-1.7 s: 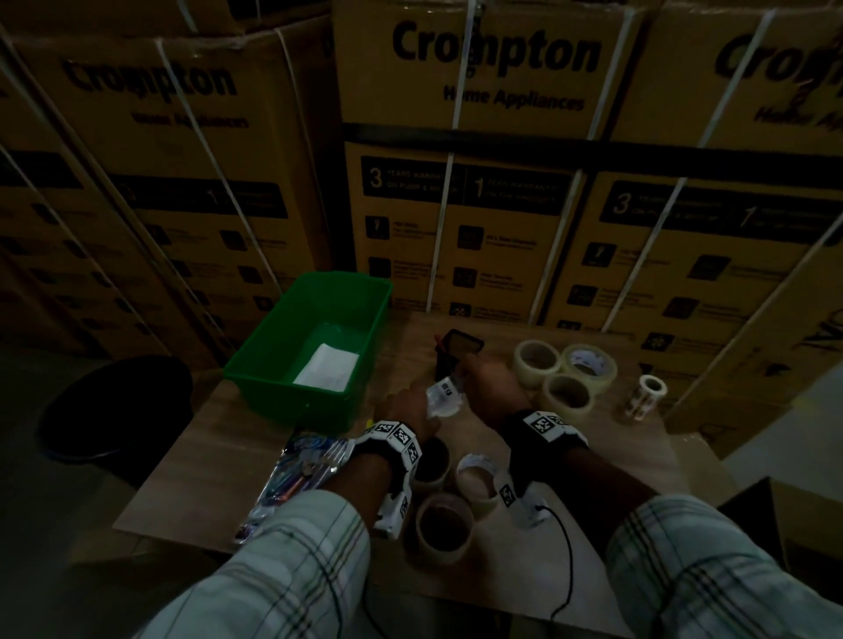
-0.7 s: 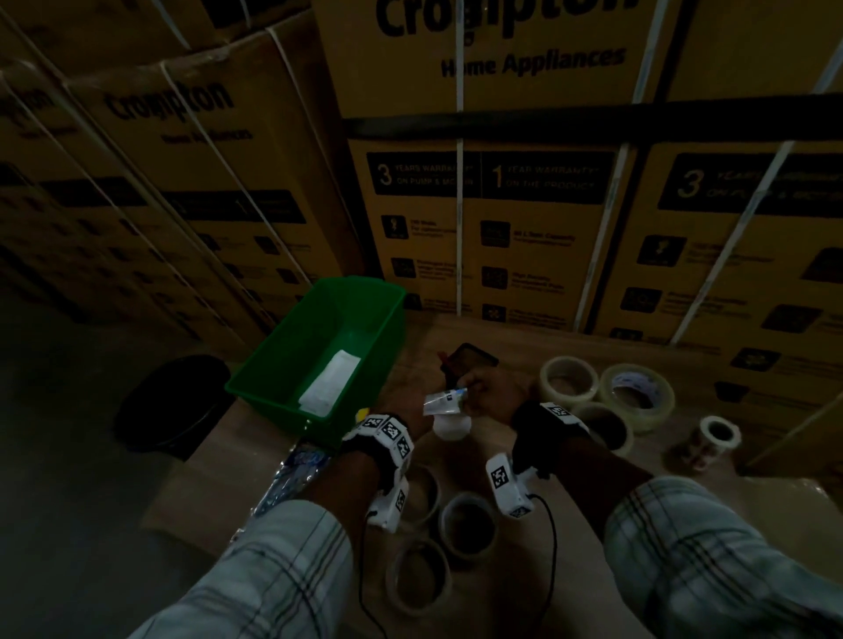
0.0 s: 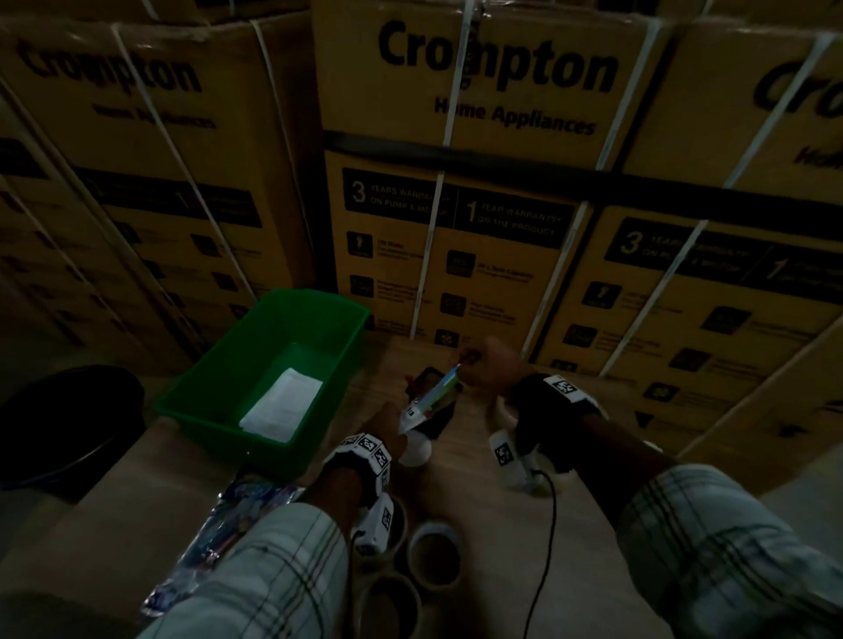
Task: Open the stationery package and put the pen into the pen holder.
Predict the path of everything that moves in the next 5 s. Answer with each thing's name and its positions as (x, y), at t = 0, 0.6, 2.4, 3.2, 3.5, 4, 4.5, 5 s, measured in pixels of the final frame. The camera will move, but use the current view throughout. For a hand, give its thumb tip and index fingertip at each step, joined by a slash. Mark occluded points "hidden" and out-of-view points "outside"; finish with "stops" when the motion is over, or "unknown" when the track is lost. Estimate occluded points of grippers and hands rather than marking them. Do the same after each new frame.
white pen packet with yellow header: (410, 419) (401, 435) (402, 407) (402, 419) (406, 427) (407, 431) (414, 438) (431, 467)
pink pen: hidden hidden hidden (443, 370) (451, 368) (448, 388) stops
left hand: (403, 436)/(395, 415) (391, 448)/(384, 429) unknown
right hand: (464, 372)/(461, 370) (470, 353)/(471, 356) (426, 414)/(422, 405) (475, 339)/(469, 347) (472, 344)/(471, 344) (468, 375)/(466, 373) (418, 428)/(427, 426) (460, 455)/(476, 442)

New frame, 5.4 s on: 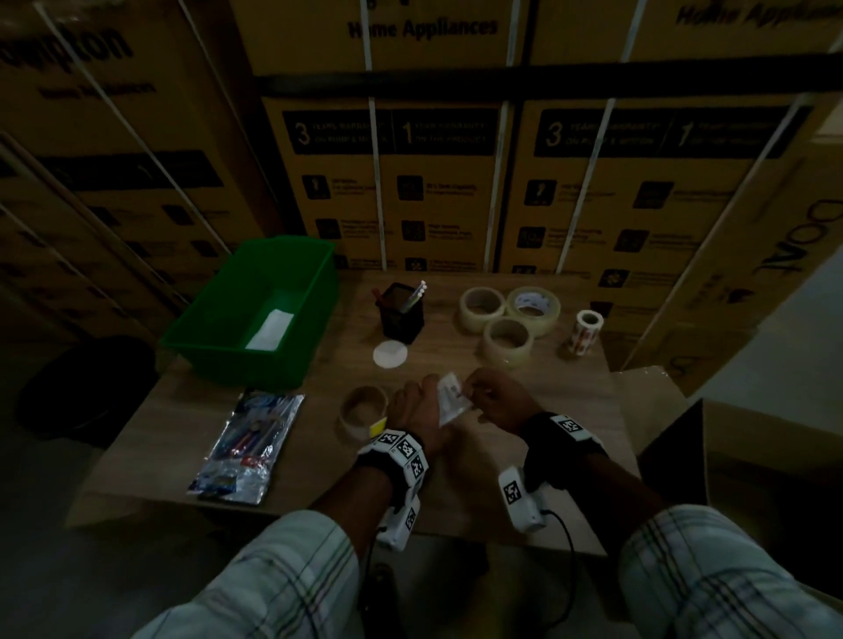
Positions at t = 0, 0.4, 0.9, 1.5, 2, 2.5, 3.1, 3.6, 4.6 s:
white pen packet with yellow header: (447, 399) (486, 391) (465, 425) (459, 435) (467, 441) stops
shiny foil pen packet: (249, 445) (249, 445) (249, 445) (249, 445) (249, 445) (277, 430) (273, 400) (309, 386) (389, 348)
left hand: (458, 427)/(433, 379) (467, 432)/(455, 381) (478, 465)/(474, 450) (444, 471)/(443, 470) (279, 460)/(279, 463) (196, 478)/(197, 466) (210, 416)/(214, 418) (291, 444)/(246, 367) (383, 383)/(349, 306)
right hand: (471, 393)/(468, 398) (520, 403)/(522, 384) (492, 460)/(502, 452) (466, 453)/(464, 459) (308, 448)/(309, 451) (214, 482)/(222, 477) (229, 440)/(233, 427) (264, 382)/(277, 396) (373, 335)/(380, 343)

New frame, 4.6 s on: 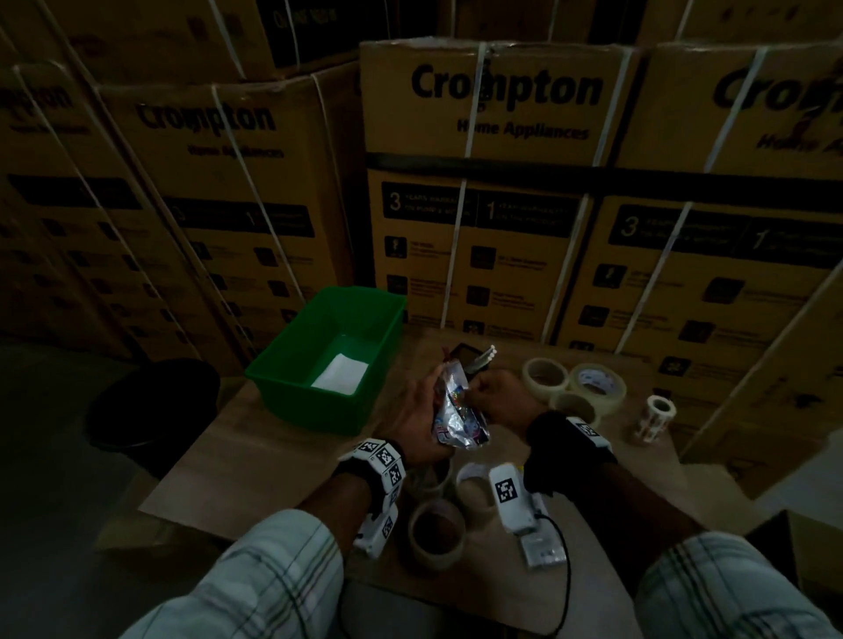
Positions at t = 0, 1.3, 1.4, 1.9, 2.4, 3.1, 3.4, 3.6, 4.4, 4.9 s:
shiny foil pen packet: (457, 408) (454, 380) (454, 379) (446, 391) (463, 396) (454, 400) (458, 399) (466, 397) (445, 395) (444, 395)
left hand: (464, 445)/(437, 363) (451, 408)/(441, 348) (447, 409)/(441, 349) (460, 407)/(475, 374) (468, 420)/(480, 366) (465, 409)/(476, 377) (467, 416)/(480, 369) (470, 415)/(475, 364) (453, 412)/(437, 360) (443, 412)/(430, 369)
right hand: (460, 395)/(471, 404) (476, 363)/(476, 363) (474, 363)/(473, 361) (492, 399)/(489, 390) (501, 389)/(499, 386) (551, 402)/(517, 399) (543, 402)/(508, 399) (492, 394)/(478, 389) (507, 305)/(512, 307) (490, 325)/(497, 326)

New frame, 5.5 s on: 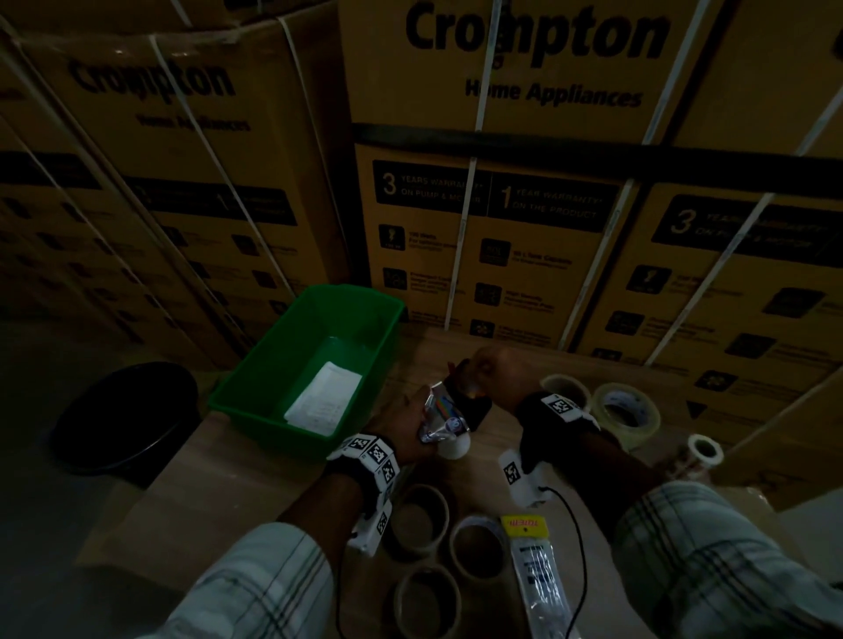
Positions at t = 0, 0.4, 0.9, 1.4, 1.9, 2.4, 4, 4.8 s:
shiny foil pen packet: (441, 414) (458, 417) (460, 428) (466, 425) (449, 433) (443, 422) (449, 415) (394, 410)
gray-blue pen: hidden hidden hidden (495, 440) (494, 365) (469, 382) hidden hidden
left hand: (441, 442)/(427, 379) (456, 448)/(468, 377) (468, 465)/(484, 387) (477, 455)/(486, 385) (451, 459)/(436, 401) (445, 448)/(435, 389) (444, 447)/(438, 385) unknown
right hand: (475, 375)/(472, 377) (490, 417)/(478, 409) (557, 425)/(544, 421) (483, 425)/(479, 410) (516, 337)/(521, 339) (480, 373)/(477, 375) (488, 373)/(484, 367) (463, 424)/(453, 416)

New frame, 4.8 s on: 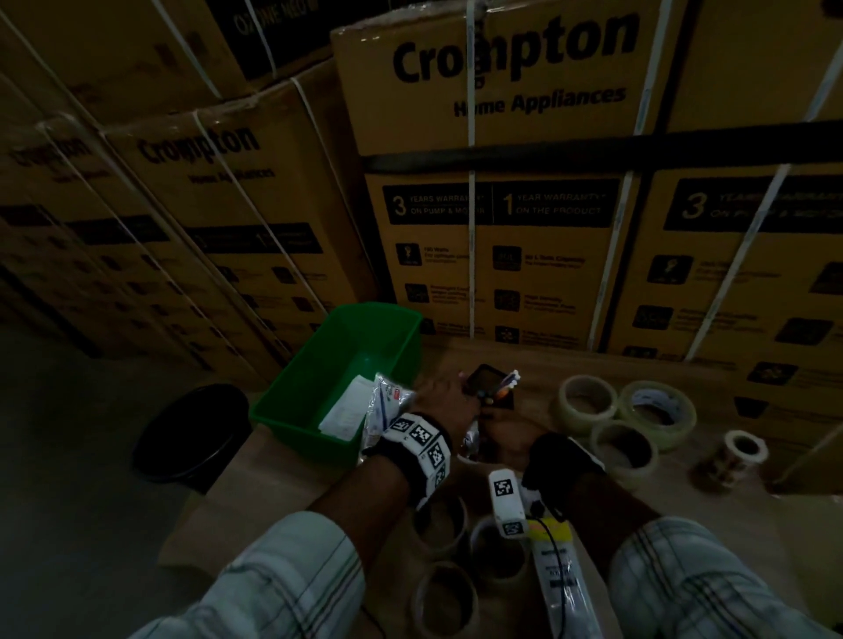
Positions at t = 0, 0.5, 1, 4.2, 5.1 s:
shiny foil pen packet: (408, 415) (456, 424) (468, 413) (462, 405) (474, 405)
dark pen: hidden (482, 432) (491, 392) hidden hidden
right hand: (474, 426)/(468, 420) (481, 419)/(472, 415) (500, 385)/(497, 390) (501, 417)/(497, 408) (501, 387)/(496, 385)

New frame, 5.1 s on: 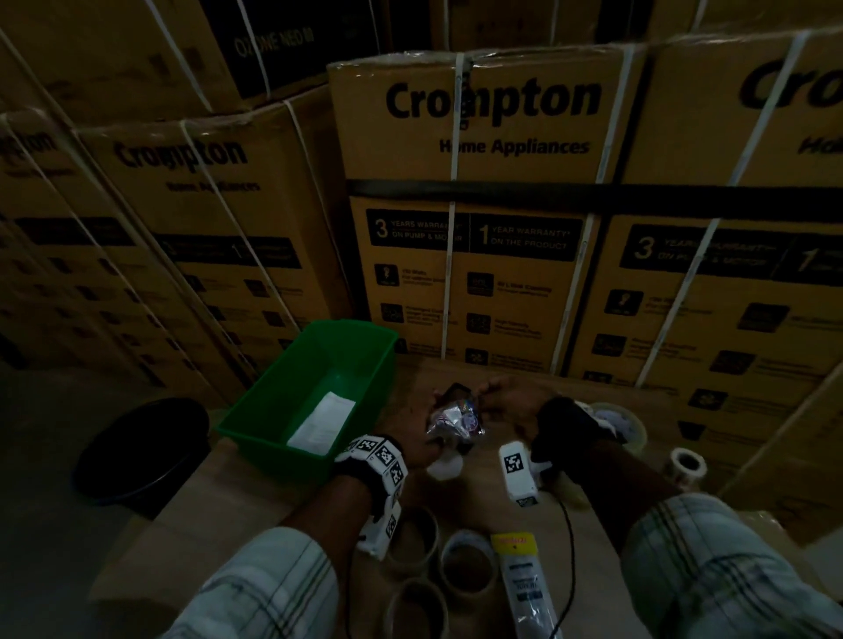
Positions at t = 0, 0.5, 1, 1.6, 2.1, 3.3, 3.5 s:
shiny foil pen packet: (450, 420) (430, 446) (441, 428) (460, 441) (458, 435) (447, 428) (447, 436)
dark pen: (479, 394) (463, 383) hidden hidden hidden hidden hidden
left hand: (444, 442)/(433, 397) (433, 465)/(409, 441) (438, 452)/(425, 420) (464, 457)/(453, 400) (459, 452)/(450, 395) (438, 440)/(434, 401) (446, 449)/(451, 404)
right hand: (477, 403)/(473, 401) (475, 368)/(477, 381) (465, 429)/(464, 432) unknown

